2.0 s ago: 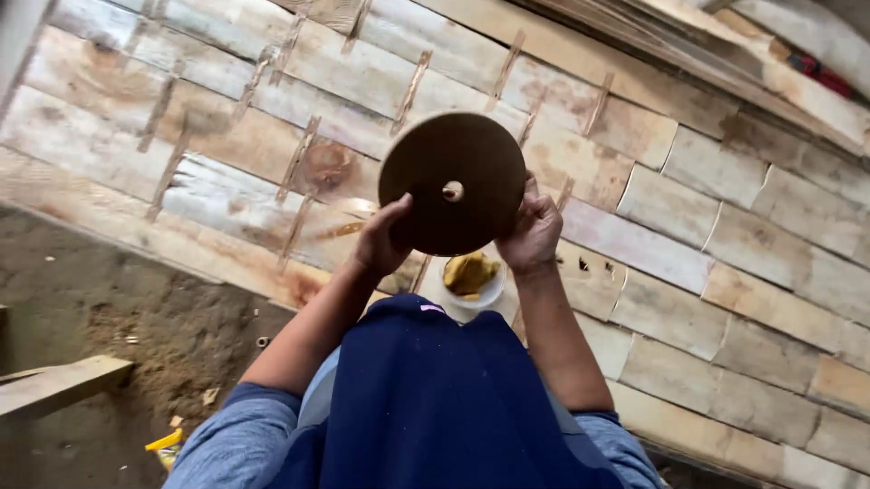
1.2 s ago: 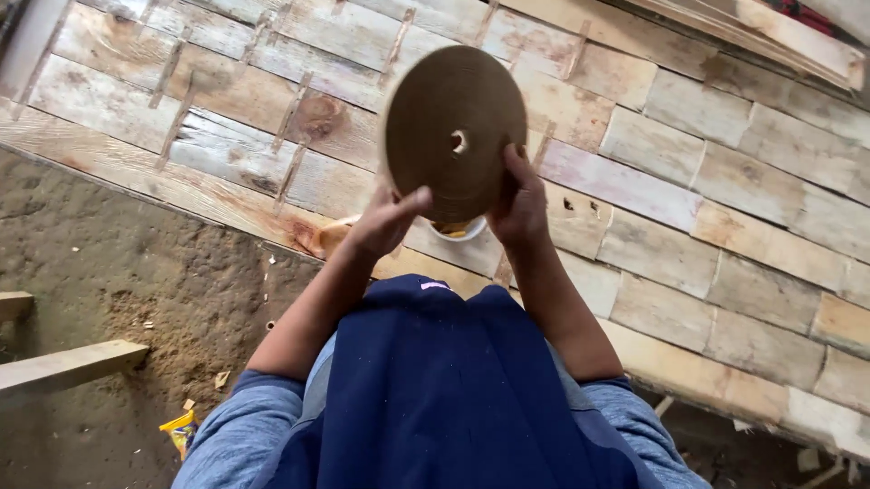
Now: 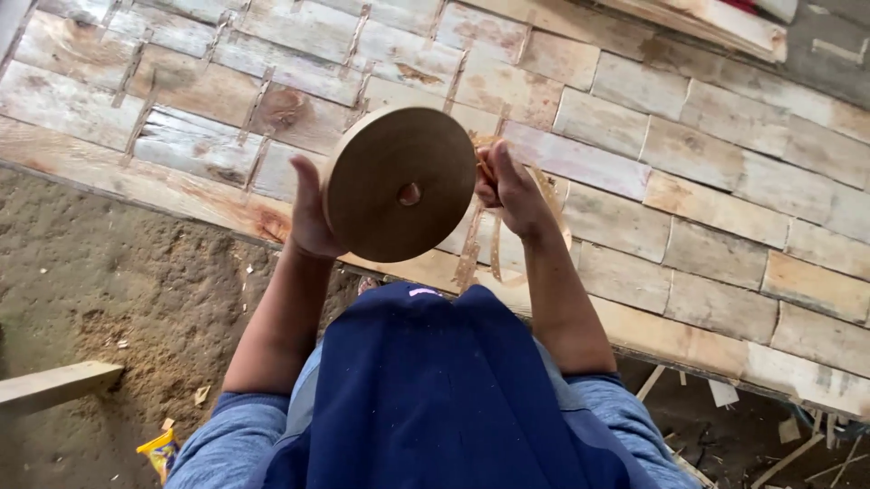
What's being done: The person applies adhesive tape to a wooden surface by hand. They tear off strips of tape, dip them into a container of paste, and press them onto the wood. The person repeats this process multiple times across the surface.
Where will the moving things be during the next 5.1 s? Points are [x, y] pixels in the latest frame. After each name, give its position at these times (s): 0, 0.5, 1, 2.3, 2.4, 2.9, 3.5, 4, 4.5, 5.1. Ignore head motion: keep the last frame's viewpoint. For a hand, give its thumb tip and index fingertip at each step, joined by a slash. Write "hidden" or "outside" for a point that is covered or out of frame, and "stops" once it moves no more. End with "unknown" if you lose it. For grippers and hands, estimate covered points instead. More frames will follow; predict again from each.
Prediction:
large roll of brown paper tape: [400, 185] [389, 163] [441, 216] [415, 192] [416, 196] [394, 178] [409, 204] [380, 199] [357, 147] [321, 137]
perforated brown tape strip: [492, 170] [497, 152] [433, 112] [480, 208] [497, 152] [496, 151] [480, 134] [419, 163] [455, 151] [432, 178]
left hand: [254, 151]/[348, 114] [281, 134]/[371, 104] [372, 143]/[443, 167] [328, 133]/[404, 146] [322, 135]/[400, 148] [313, 148]/[398, 166] [368, 171]/[412, 215] [399, 183]/[424, 177] [354, 137]/[368, 115] [351, 183]/[335, 133]
right hand: [503, 134]/[481, 173] [499, 154]/[494, 145] [498, 119]/[447, 113] [485, 123]/[454, 132] [475, 144]/[469, 169] [524, 184]/[524, 175] [501, 101]/[493, 88] [409, 178]/[411, 165] [425, 74]/[423, 84] [380, 71]/[387, 62]

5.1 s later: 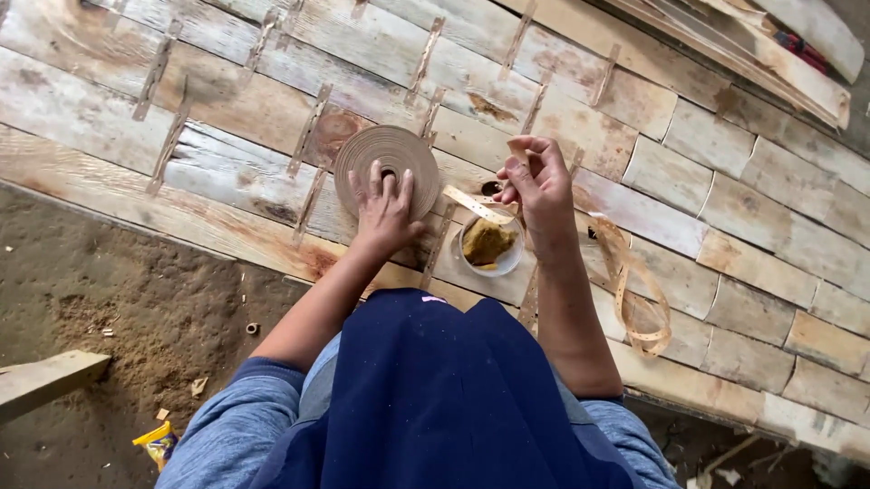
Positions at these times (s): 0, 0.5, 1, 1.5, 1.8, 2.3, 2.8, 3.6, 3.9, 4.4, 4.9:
perforated brown tape strip: [483, 206] [535, 185] [523, 218] [522, 202] [533, 207] [484, 235] [626, 232] [819, 346] [765, 265] [608, 233] [501, 269]
left hand: [420, 229]/[407, 174] [470, 232]/[472, 253] [471, 272]/[470, 293] [475, 258]/[471, 277] [490, 265]/[488, 287] [491, 233]/[511, 243] [616, 268]/[615, 254] [622, 343]/[607, 340] [719, 231]/[706, 239] [605, 209]/[597, 208] [481, 240]/[475, 239]
right hand: [512, 157]/[516, 143] [610, 153]/[605, 137] [582, 190]/[600, 183] [477, 270]/[471, 242] [477, 270]/[470, 239] [476, 280]/[465, 263] [658, 253]/[610, 253] outside [764, 282]/[748, 287] [620, 272]/[608, 273] [504, 264]/[509, 224]

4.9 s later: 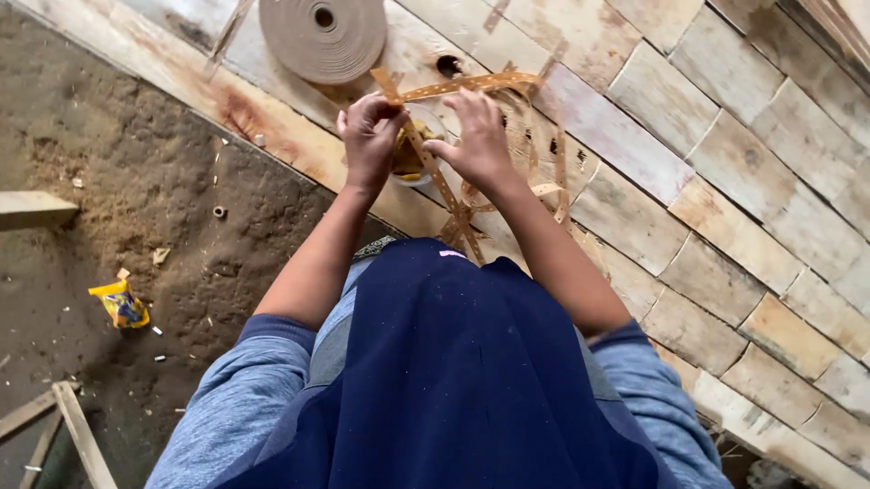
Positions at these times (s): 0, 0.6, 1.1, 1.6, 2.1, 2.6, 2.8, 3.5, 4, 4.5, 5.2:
perforated brown tape strip: [424, 156] [396, 104] [599, 21] [744, 67] [681, 57] [668, 47] [666, 49] [666, 51] [667, 53] [653, 67] [657, 65]
left hand: [407, 115]/[397, 111] [380, 50]/[370, 58] outside [780, 20]/outside outside outside outside [694, 16]/outside [682, 29]/outside [670, 50]/[688, 15] [667, 68]/[702, 4]
right hand: [424, 146]/[441, 102] [420, 159]/[423, 73] [581, 71]/[572, 81] [716, 123]/[704, 125] [667, 95]/[660, 97] [658, 72]/[651, 76] [657, 73]/[650, 78] [654, 74]/[650, 79] [647, 77]/[648, 78] [645, 76]/[644, 80] [650, 71]/[647, 77]

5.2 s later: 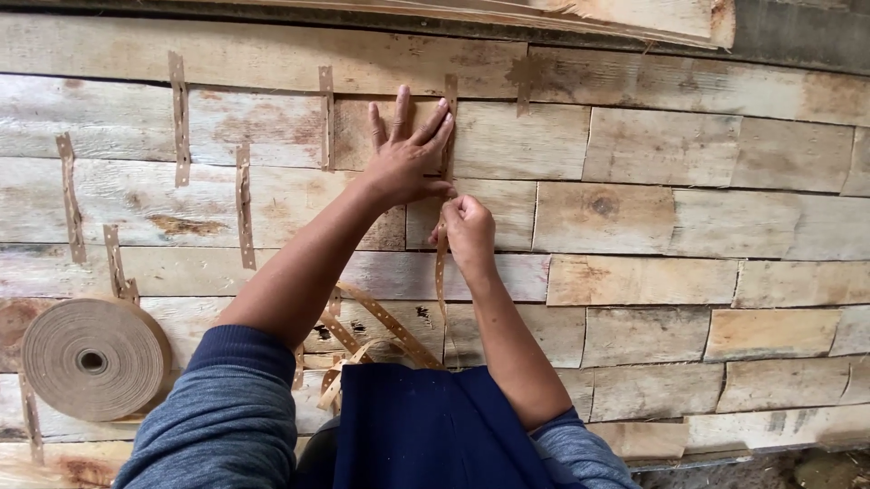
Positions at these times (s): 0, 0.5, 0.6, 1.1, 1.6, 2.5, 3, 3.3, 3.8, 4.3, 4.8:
perforated brown tape strip: [446, 197] [468, 229] [464, 243] [453, 234] [469, 223] [474, 281] [364, 400] [253, 464] [257, 432] [201, 434] outside
left hand: [457, 195]/[453, 112] [452, 193]/[440, 103] [452, 196]/[439, 100] [456, 191]/[441, 100] [455, 192]/[441, 99] [487, 217]/[481, 204] [335, 404]/[321, 402] [136, 482]/[130, 482] [151, 456]/[150, 452] [140, 461]/[140, 453] outside
right hand: [444, 204]/[442, 215] [476, 137]/[510, 131] [453, 132]/[495, 124] [449, 91]/[493, 89] [450, 86]/[517, 58] [470, 241]/[467, 236] [375, 411]/[377, 349] [336, 454]/[349, 458] [341, 407]/[336, 387] [257, 445]/[232, 411] outside/[185, 455]

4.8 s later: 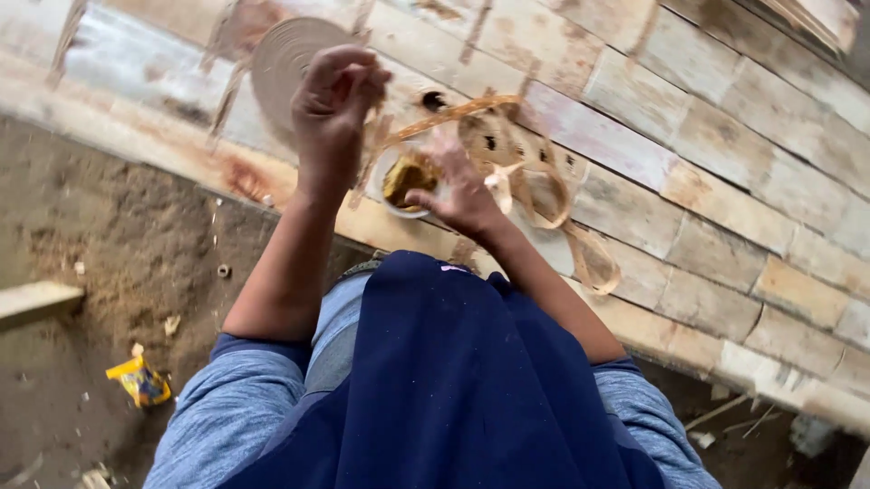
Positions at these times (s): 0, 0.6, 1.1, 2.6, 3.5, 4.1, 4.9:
perforated brown tape strip: [385, 136] [744, 50] [622, 63] [583, 91] [585, 97] [571, 115] [552, 141]
left hand: [382, 74]/[371, 64] outside [641, 9]/[646, 6] [598, 60]/[615, 34] [582, 72]/[621, 53] [577, 117]/[605, 66] [573, 125]/[603, 45]
right hand: [408, 198]/[418, 146] [681, 102]/[659, 96] [614, 98]/[599, 115] [574, 112]/[565, 122] [573, 108]/[566, 119] [574, 112]/[562, 124] [590, 72]/[635, 58]

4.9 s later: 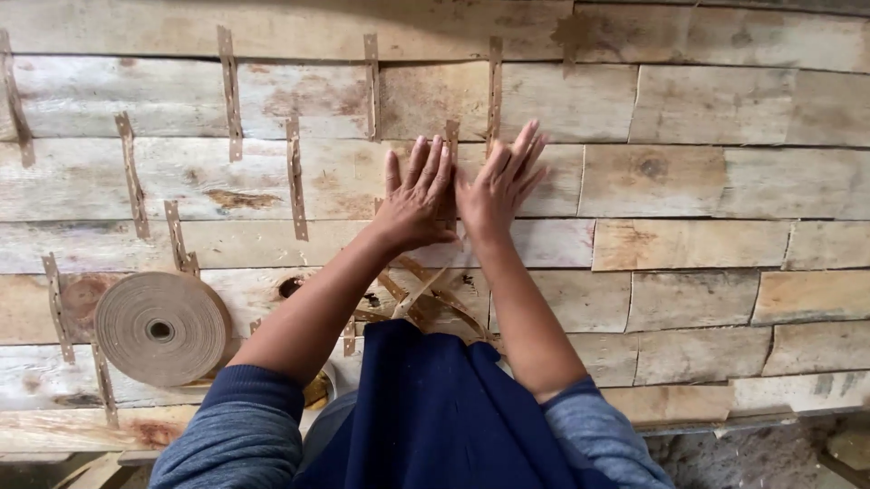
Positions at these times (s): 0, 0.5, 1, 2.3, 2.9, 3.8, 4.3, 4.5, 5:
white plastic tub with yellow sponge: [319, 387] [319, 387] [319, 387] [358, 332] [601, 335] [585, 329] stops
perforated brown tape strip: [438, 274] [440, 251] [446, 296] outside outside [697, 391] [602, 352] [594, 344] [587, 346]
left hand: [455, 247]/[449, 152] [443, 204]/[448, 146] [450, 268]/[455, 191] outside outside [545, 373]/[534, 349] [582, 356]/[582, 345] [584, 347]/[586, 335] [584, 348]/[589, 343]
right hand: [457, 170]/[495, 146] [441, 139]/[501, 111] [460, 242]/[466, 237] [401, 361]/[392, 348] [621, 368]/[650, 365] [854, 441]/outside [592, 365]/[603, 310] [581, 354]/[588, 295] [577, 339]/[600, 276]

